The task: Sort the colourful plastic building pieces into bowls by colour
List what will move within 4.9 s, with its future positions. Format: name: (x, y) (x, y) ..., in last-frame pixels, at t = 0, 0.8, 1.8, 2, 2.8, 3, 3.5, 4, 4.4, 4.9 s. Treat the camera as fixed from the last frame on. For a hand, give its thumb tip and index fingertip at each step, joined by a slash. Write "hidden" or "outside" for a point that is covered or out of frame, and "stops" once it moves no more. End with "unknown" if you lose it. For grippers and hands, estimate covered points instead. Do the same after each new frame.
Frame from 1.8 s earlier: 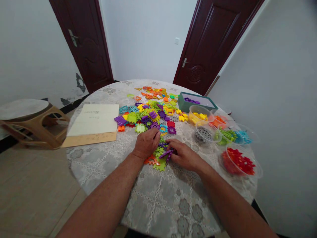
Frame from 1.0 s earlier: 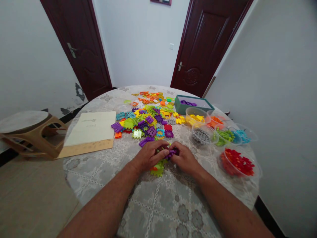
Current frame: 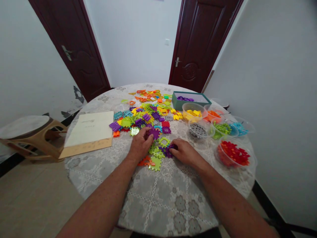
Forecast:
bunch of purple gear pieces: (154, 134) (158, 138) (164, 142) (164, 141) (179, 131) (193, 101) hidden hidden hidden hidden
left hand: (152, 135)/(152, 130) (156, 139)/(158, 130) (163, 147)/(165, 135) (163, 146)/(165, 135) (152, 135)/(155, 135) (152, 136)/(155, 135) (151, 136)/(153, 134) (146, 146)/(144, 137) (152, 172)/(149, 156) (150, 169)/(148, 156)
right hand: (171, 150)/(170, 150) (170, 150)/(169, 150) (165, 143)/(166, 138) (165, 144)/(165, 139) (180, 132)/(179, 130) (190, 102)/(190, 101) (196, 93)/(196, 91) (181, 150)/(177, 144) (176, 153)/(174, 144) (179, 154)/(178, 150)

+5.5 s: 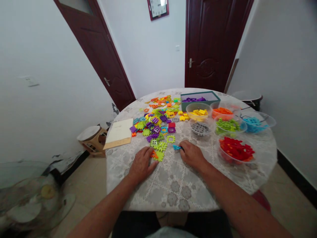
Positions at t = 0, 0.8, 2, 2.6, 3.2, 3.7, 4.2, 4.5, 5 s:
blue triangular piece: (177, 148) (175, 140) hidden hidden hidden hidden hidden hidden hidden
small orange piece: (155, 155) (152, 153) (162, 148) (192, 122) hidden hidden hidden hidden hidden
left hand: (156, 161)/(154, 149) (153, 154)/(154, 153) (158, 151)/(163, 141) (154, 150)/(156, 141) (149, 149)/(150, 141) (155, 151)/(157, 146) (157, 149)/(157, 147) (157, 146)/(157, 143) (159, 150)/(159, 142)
right hand: (182, 150)/(180, 149) (180, 145)/(179, 145) (174, 156)/(172, 150) (195, 126)/(194, 125) (228, 103)/(226, 101) (172, 143)/(170, 138) (173, 139)/(172, 135) (169, 139)/(168, 137) (165, 139)/(168, 134)

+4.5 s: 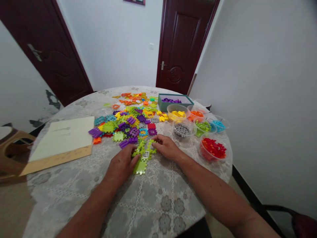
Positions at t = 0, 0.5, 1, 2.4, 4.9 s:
solid lime green square piece: (141, 167) (141, 167) (142, 166) (140, 165) (196, 122)
left hand: (138, 155)/(137, 151) (143, 161)/(142, 150) (145, 175)/(144, 162) (142, 173)/(142, 162) unknown
right hand: (154, 145)/(152, 143) (151, 146)/(152, 139) (154, 149)/(154, 149) (151, 151)/(151, 147) (196, 125)/(193, 121)

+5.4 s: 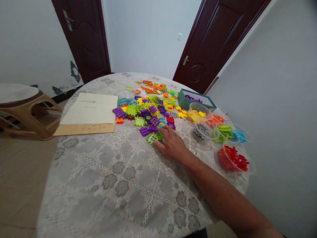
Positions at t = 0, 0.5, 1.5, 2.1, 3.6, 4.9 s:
bunch of lime green lattice pieces: (154, 138) (159, 139) (171, 131) (225, 129) hidden hidden
right hand: (156, 141)/(158, 129) (160, 144)/(161, 138) (180, 132)/(177, 128) (241, 133)/(232, 130) (185, 158)/(174, 150) (157, 133)/(155, 130)

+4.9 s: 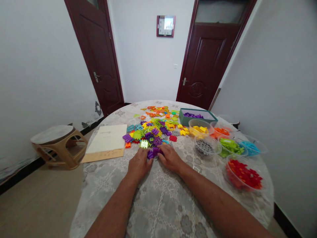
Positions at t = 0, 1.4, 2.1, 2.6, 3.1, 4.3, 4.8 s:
bunch of purple ridged pieces: (154, 153) (158, 150) (158, 154) (174, 131) hidden hidden hidden
light purple lattice square: hidden hidden hidden (158, 150) (158, 150) (153, 156) (146, 152)
left hand: (151, 158)/(150, 150) (151, 158)/(152, 145) (155, 160)/(156, 146) (155, 162)/(160, 152) (155, 162)/(159, 157) (152, 158)/(153, 151) (148, 151)/(147, 151)
right hand: (159, 153)/(157, 151) (165, 150)/(164, 146) (159, 156)/(156, 150) (175, 136)/(172, 133) (194, 112)/(194, 107) (155, 156)/(153, 153) (166, 146)/(165, 140)

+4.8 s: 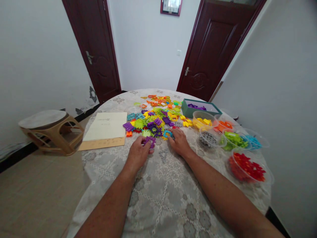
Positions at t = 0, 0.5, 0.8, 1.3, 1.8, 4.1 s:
light purple lattice square: (150, 141) (148, 140) (148, 141) (148, 141) (148, 141) (158, 147)
blue square frame piece: (168, 134) (166, 135) (160, 139) (156, 142) (155, 143) hidden
left hand: (151, 141)/(151, 141) (150, 143)/(149, 136) (151, 145)/(151, 136) (153, 147)/(153, 136) (156, 147)/(153, 135) (160, 145)/(158, 141)
right hand: (169, 137)/(168, 131) (166, 141)/(164, 127) (161, 145)/(159, 130) (159, 148)/(156, 133) (158, 150)/(154, 135) unknown

